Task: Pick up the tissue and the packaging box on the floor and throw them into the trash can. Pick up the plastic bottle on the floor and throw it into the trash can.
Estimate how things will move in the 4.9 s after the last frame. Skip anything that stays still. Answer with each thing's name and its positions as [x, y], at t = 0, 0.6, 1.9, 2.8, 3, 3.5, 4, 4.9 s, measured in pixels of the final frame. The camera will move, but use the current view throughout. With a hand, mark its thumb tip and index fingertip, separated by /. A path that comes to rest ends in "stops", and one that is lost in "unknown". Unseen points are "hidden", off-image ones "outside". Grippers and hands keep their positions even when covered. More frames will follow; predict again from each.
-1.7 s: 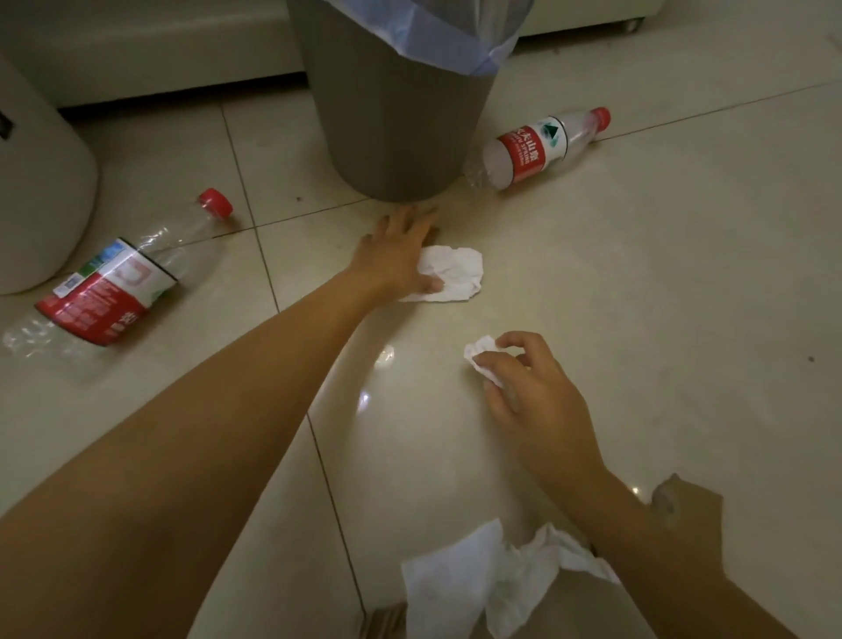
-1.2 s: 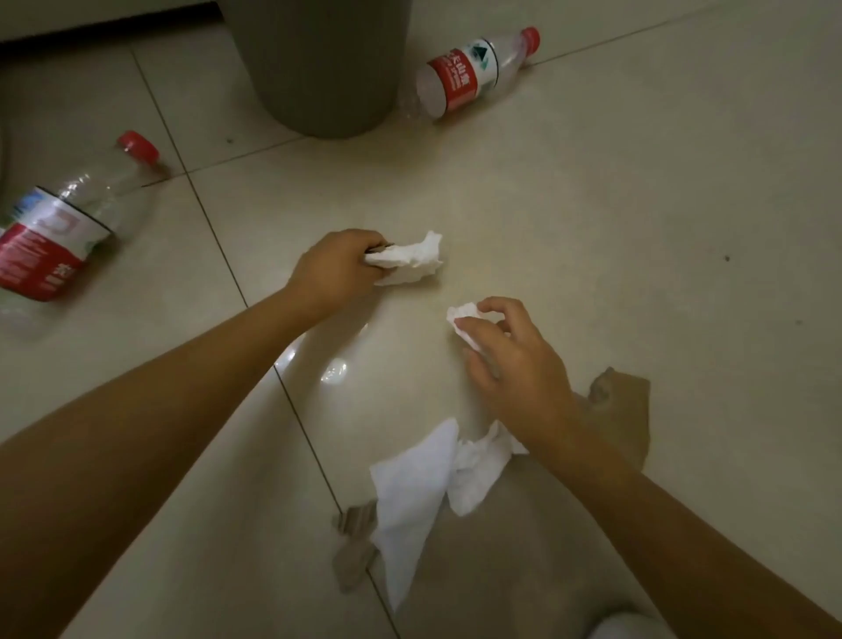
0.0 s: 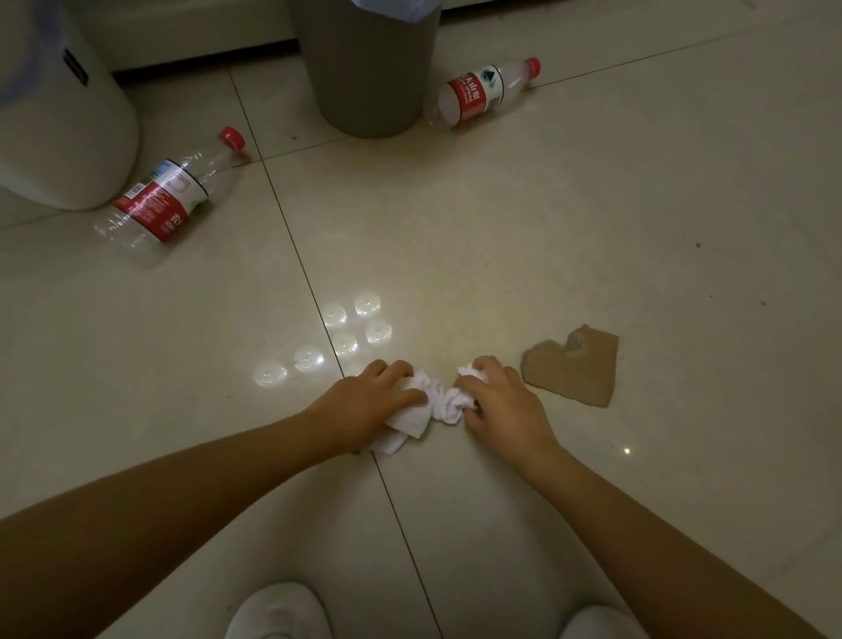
large white tissue: [408, 414] [481, 338] [260, 223] outside outside hidden hidden hidden
crumpled white tissue: [450, 403] [553, 361] [333, 210] outside outside outside stops
small cardboard scrap: hidden [462, 379] [257, 285] outside outside hidden hidden hidden
brown cardboard piece: [574, 368] [572, 357] [310, 216] hidden hidden hidden hidden hidden
clear plastic bottle with red cap: [168, 198] [168, 198] [168, 198] [168, 198] [168, 198] [168, 198] [168, 198] [179, 177]
left hand: [369, 438]/[425, 390] [472, 348]/[491, 320] [259, 242]/[255, 201] outside outside outside outside [174, 184]/[131, 132]
right hand: [465, 404]/[458, 384] [562, 369]/[559, 334] [357, 255]/[338, 214] outside outside outside outside [182, 148]/[148, 97]

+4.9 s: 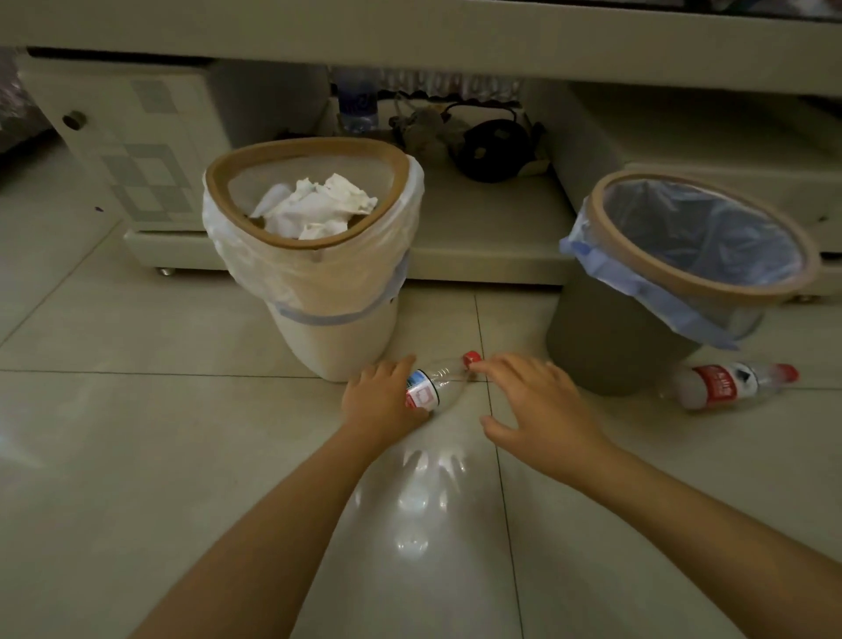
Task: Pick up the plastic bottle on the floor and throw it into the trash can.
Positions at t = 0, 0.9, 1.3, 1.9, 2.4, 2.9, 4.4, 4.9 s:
clear plastic bottle with red cap: [424, 387] [528, 425] [570, 442] [674, 475] [660, 458] [630, 464] [631, 227] [604, 267]
clear plastic bottle with red cap: [726, 383] [726, 383] [726, 383] [728, 383] [729, 436] [726, 468] [664, 238] [631, 281]
left hand: [429, 405]/[412, 350] [571, 448]/[522, 395] [636, 473]/[575, 409] [757, 495]/[692, 441] [746, 479]/[683, 426] [742, 502]/[663, 412] [685, 214]/[644, 174] [673, 214]/[638, 162]
right hand: [480, 411]/[469, 360] [605, 431]/[582, 369] [689, 454]/[661, 390] [722, 400]/[717, 358] [735, 433]/[739, 379] [771, 458]/[699, 409] [706, 212]/[728, 176] [684, 224]/[698, 181]

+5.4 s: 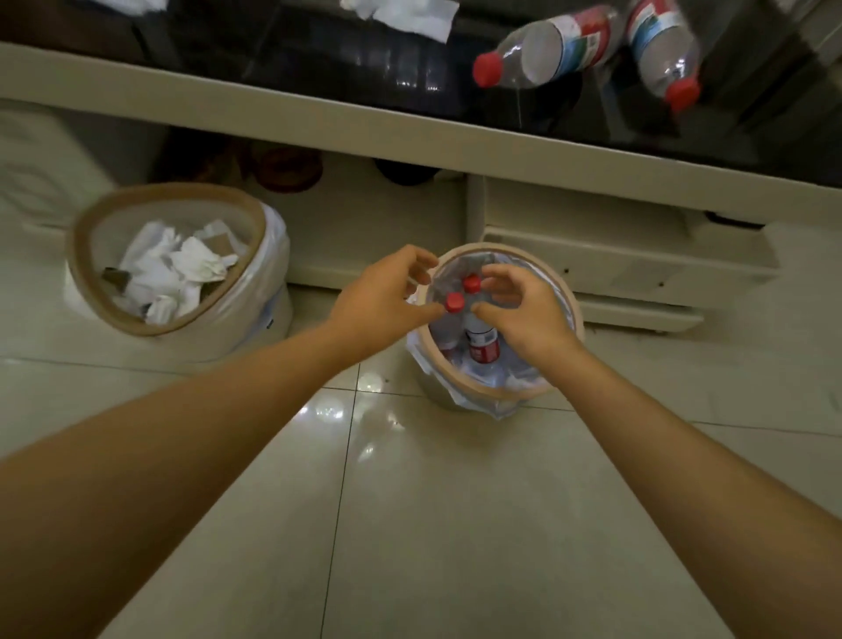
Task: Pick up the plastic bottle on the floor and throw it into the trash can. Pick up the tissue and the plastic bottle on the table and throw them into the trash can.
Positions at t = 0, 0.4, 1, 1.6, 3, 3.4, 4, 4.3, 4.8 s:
plastic bottle with red and blue label: [553, 49] [553, 49] [568, 40] [523, 105] [475, 294] [477, 319] [473, 355] stops
plastic bottle with red and blue label: [662, 42] [662, 42] [662, 42] [646, 59] [539, 315] [517, 336] [507, 342] stops
left hand: [451, 306]/[439, 261] [389, 140]/[384, 82] outside [532, 46]/[588, 29] [514, 259]/[477, 224] [499, 302]/[466, 263] [536, 100]/[518, 59] outside outside
right hand: [472, 301]/[478, 271] [508, 187]/[517, 143] [694, 34]/outside [708, 53]/[651, 15] [548, 271]/[574, 245] [538, 299]/[555, 288] [560, 93]/[563, 64] outside outside

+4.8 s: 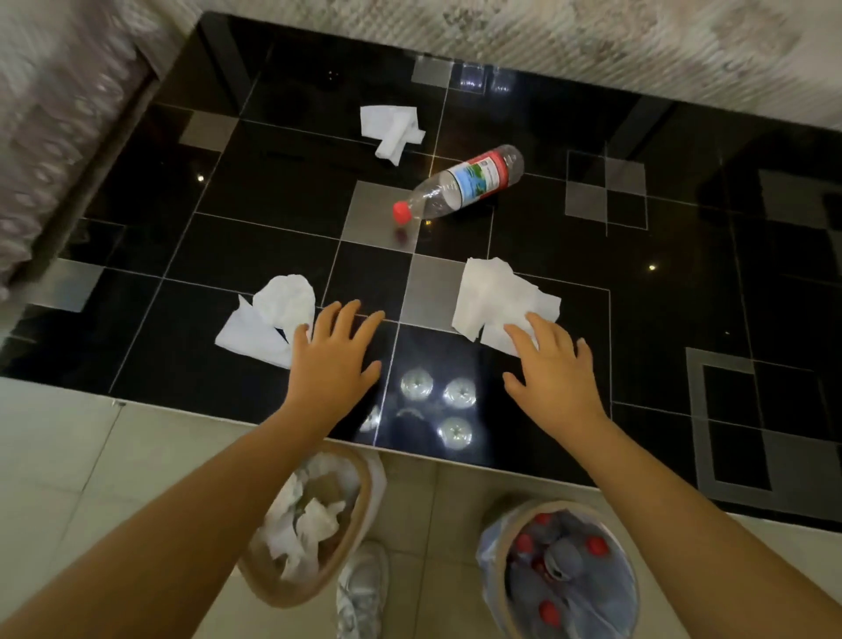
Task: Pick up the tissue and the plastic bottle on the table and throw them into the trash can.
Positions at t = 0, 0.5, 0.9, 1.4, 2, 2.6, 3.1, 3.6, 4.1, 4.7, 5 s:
folded white tissue: [268, 320] [269, 315] [309, 305] [255, 396] [253, 510] hidden hidden hidden hidden hidden hidden
wide white tissue: [501, 304] [505, 300] [482, 317] [353, 415] [322, 494] [318, 495] [325, 477] [323, 484] stops
left hand: [382, 359]/[376, 307] [320, 328]/[311, 277] [322, 330]/[340, 300] [289, 421]/[293, 380] [290, 546]/[282, 483] [251, 511]/[254, 467] [276, 516]/[277, 474] [237, 511]/[234, 461] [248, 377]/[244, 318] [396, 153]/[393, 112] [406, 148]/[404, 107]
right hand: [505, 369]/[510, 319] [467, 321]/[485, 280] [450, 326]/[446, 304] [343, 439]/[327, 427] [316, 560]/[286, 520] [319, 520]/[314, 478] [300, 508]/[295, 473] [293, 514]/[277, 467] [337, 369]/[328, 318] [455, 196]/[428, 145] [455, 206]/[426, 161]

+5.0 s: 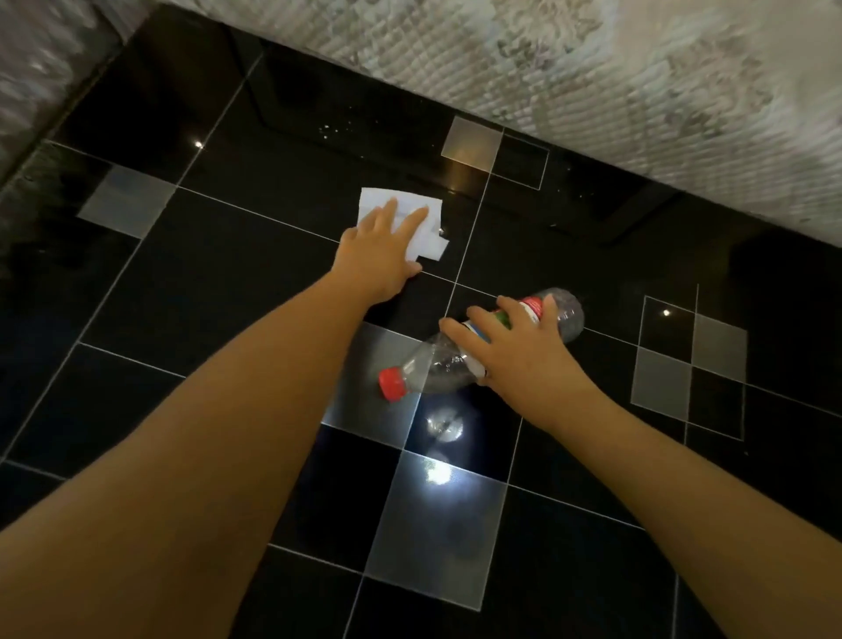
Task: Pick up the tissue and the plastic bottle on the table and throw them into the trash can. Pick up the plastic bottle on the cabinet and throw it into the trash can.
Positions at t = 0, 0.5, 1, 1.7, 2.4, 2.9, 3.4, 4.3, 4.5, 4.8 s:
plastic bottle with red and blue label: [482, 345] [473, 348] [406, 589] outside outside outside outside hidden hidden hidden
small folded white tissue: [404, 224] [399, 280] [281, 486] outside outside outside outside hidden hidden hidden
left hand: [416, 263]/[422, 203] [385, 295]/[389, 266] [222, 544]/[233, 510] outside outside outside outside unknown
right hand: [474, 379]/[442, 310] [463, 379]/[437, 306] [385, 623]/[365, 537] outside outside outside outside unknown

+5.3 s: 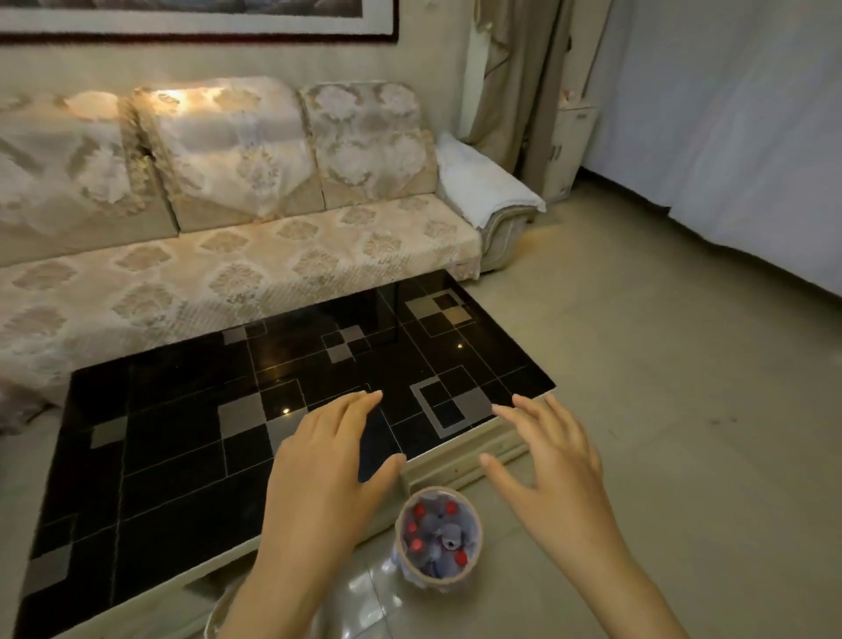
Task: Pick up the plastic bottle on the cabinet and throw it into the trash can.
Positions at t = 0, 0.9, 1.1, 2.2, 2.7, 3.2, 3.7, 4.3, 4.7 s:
left hand: [407, 451]/[379, 377] [791, 519]/[770, 442] outside outside outside [807, 177]/[788, 164] [778, 146]/[762, 133] [760, 127]/[742, 118] [729, 107]/[718, 93]
right hand: [479, 450]/[489, 396] outside outside outside outside outside [807, 141]/[809, 132] [778, 121]/[777, 113] [747, 104]/[749, 95]

